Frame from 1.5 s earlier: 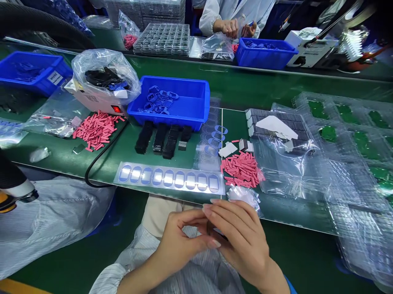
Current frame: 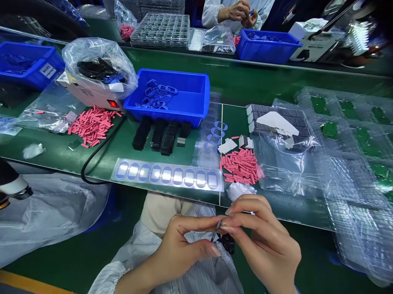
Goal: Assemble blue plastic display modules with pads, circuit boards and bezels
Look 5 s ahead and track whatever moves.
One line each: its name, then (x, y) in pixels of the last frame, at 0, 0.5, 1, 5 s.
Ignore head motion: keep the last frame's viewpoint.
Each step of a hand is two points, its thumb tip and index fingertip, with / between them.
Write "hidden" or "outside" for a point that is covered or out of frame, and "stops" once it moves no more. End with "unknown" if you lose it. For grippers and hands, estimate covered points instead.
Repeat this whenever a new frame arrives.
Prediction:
dark rectangular LCD glass: (216, 231) (219, 235) (202, 207) hidden
clear protective film: hidden (222, 227) (255, 212) hidden
left hand: (224, 251)/(224, 219) (230, 255)/(228, 220) (208, 215)/(208, 197) (177, 82)/(177, 60)
right hand: (229, 218)/(226, 226) (231, 219)/(227, 228) (256, 222)/(255, 224) unknown

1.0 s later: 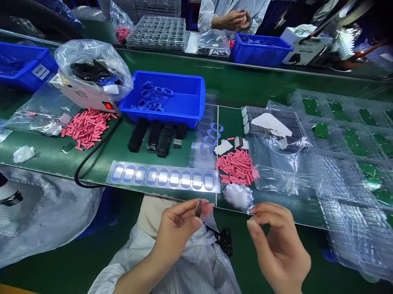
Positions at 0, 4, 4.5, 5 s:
dark rectangular LCD glass: (198, 209) hidden (238, 187) hidden
blue plastic watch housing: hidden hidden (203, 206) (240, 243)
left hand: (204, 217)/(204, 199) (172, 85)/(172, 63) (201, 204)/(189, 193) (234, 264)/(243, 251)

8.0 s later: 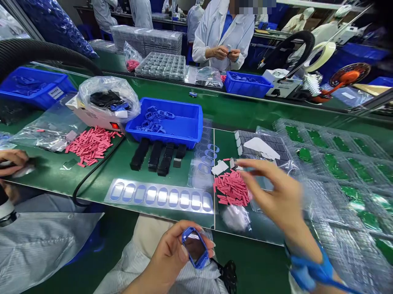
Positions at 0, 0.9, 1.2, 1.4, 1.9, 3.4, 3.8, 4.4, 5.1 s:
dark rectangular LCD glass: (195, 247) (190, 241) (200, 272) (195, 274) (204, 281) outside outside outside outside
blue plastic watch housing: (195, 248) (190, 242) (201, 275) (196, 276) (204, 283) outside outside outside outside
white backing pad: (220, 167) (236, 166) (205, 230) (208, 234) (215, 253) (182, 260) (100, 251) (29, 243) (29, 237)
left hand: (187, 247)/(201, 231) (182, 241)/(197, 227) (191, 283)/(212, 254) (180, 276)/(208, 255) (192, 277)/(218, 273) outside/(167, 283) outside outside/(5, 293) outside/(11, 287)
right hand: (233, 172)/(228, 163) (238, 171)/(233, 165) (209, 230)/(217, 233) (214, 241)/(222, 237) (215, 272)/(202, 240) (191, 260)/(170, 252) unknown

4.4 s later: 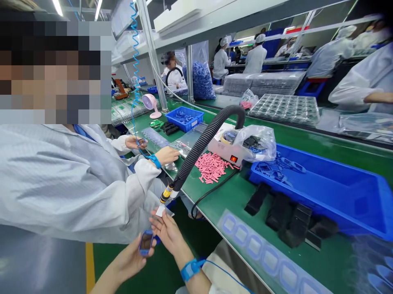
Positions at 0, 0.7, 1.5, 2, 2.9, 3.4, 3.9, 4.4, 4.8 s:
dark rectangular LCD glass: (146, 242) (140, 237) (167, 229) outside hidden hidden hidden hidden hidden
blue plastic watch housing: (146, 243) (140, 237) (167, 230) outside hidden outside outside outside outside
white backing pad: (161, 210) (163, 205) (206, 277) outside hidden outside outside outside outside
left hand: (144, 235)/(152, 236) (143, 231)/(145, 230) (170, 226)/(173, 221) outside unknown
right hand: (162, 210)/(156, 209) (164, 204)/(158, 203) (210, 282)/(198, 264) outside unknown

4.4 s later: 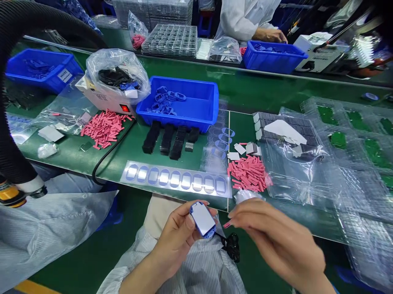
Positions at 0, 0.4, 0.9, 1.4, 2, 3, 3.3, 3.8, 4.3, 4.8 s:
dark rectangular LCD glass: hidden hidden hidden hidden hidden hidden hidden hidden (191, 207) (191, 185)
blue plastic watch housing: (203, 220) (203, 225) (197, 219) (195, 218) (201, 223) (215, 227) (216, 224) (216, 223) (191, 207) (191, 185)
white backing pad: (203, 219) (202, 224) (197, 218) (195, 217) (199, 222) (214, 227) (215, 224) (213, 224) hidden hidden
pink connector strip: (228, 225) (214, 232) (206, 231) (207, 225) (215, 228) (230, 232) (230, 229) (223, 223) hidden hidden
left hand: (194, 214)/(205, 204) (192, 219)/(204, 209) (188, 215)/(199, 203) (187, 225)/(193, 201) (192, 231)/(195, 204) (207, 239)/(206, 207) (207, 236)/(207, 203) (202, 240)/(238, 232) (189, 202)/(195, 193) (186, 178)/(195, 177)
right hand: (247, 218)/(234, 221) (236, 226)/(219, 229) (232, 271)/(212, 238) (203, 234)/(209, 209) (210, 242)/(214, 213) (225, 242)/(231, 211) (222, 238)/(228, 216) (217, 234)/(222, 221) (211, 208)/(210, 191) (213, 226)/(203, 212)

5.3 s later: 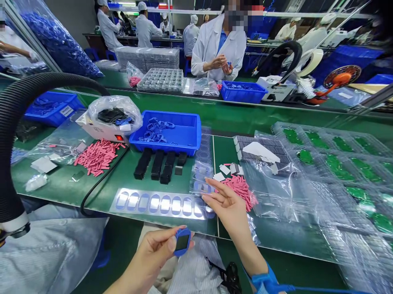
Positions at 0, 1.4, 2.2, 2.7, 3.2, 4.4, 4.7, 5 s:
dark rectangular LCD glass: (182, 243) (192, 218) (202, 201) (192, 195) (87, 258) outside (30, 278) (54, 258)
blue plastic watch housing: (182, 243) (192, 218) (201, 201) (191, 196) (87, 258) outside (30, 278) (54, 258)
blue oval bezel lens: (204, 187) (208, 215) (223, 178) (235, 175) (134, 246) (44, 249) (58, 263) (66, 283)
left hand: (178, 236)/(187, 229) (188, 216)/(196, 207) (200, 199)/(202, 190) (192, 194)/(194, 186) (75, 256)/(93, 242) outside/(25, 279) (24, 282)/(35, 263) (49, 262)/(57, 246)
right hand: (204, 195)/(208, 181) (207, 221)/(209, 203) (227, 189)/(227, 174) (237, 178)/(231, 168) (135, 248)/(124, 243) (43, 243)/(35, 249) (58, 253)/(49, 267) (67, 275)/(59, 283)

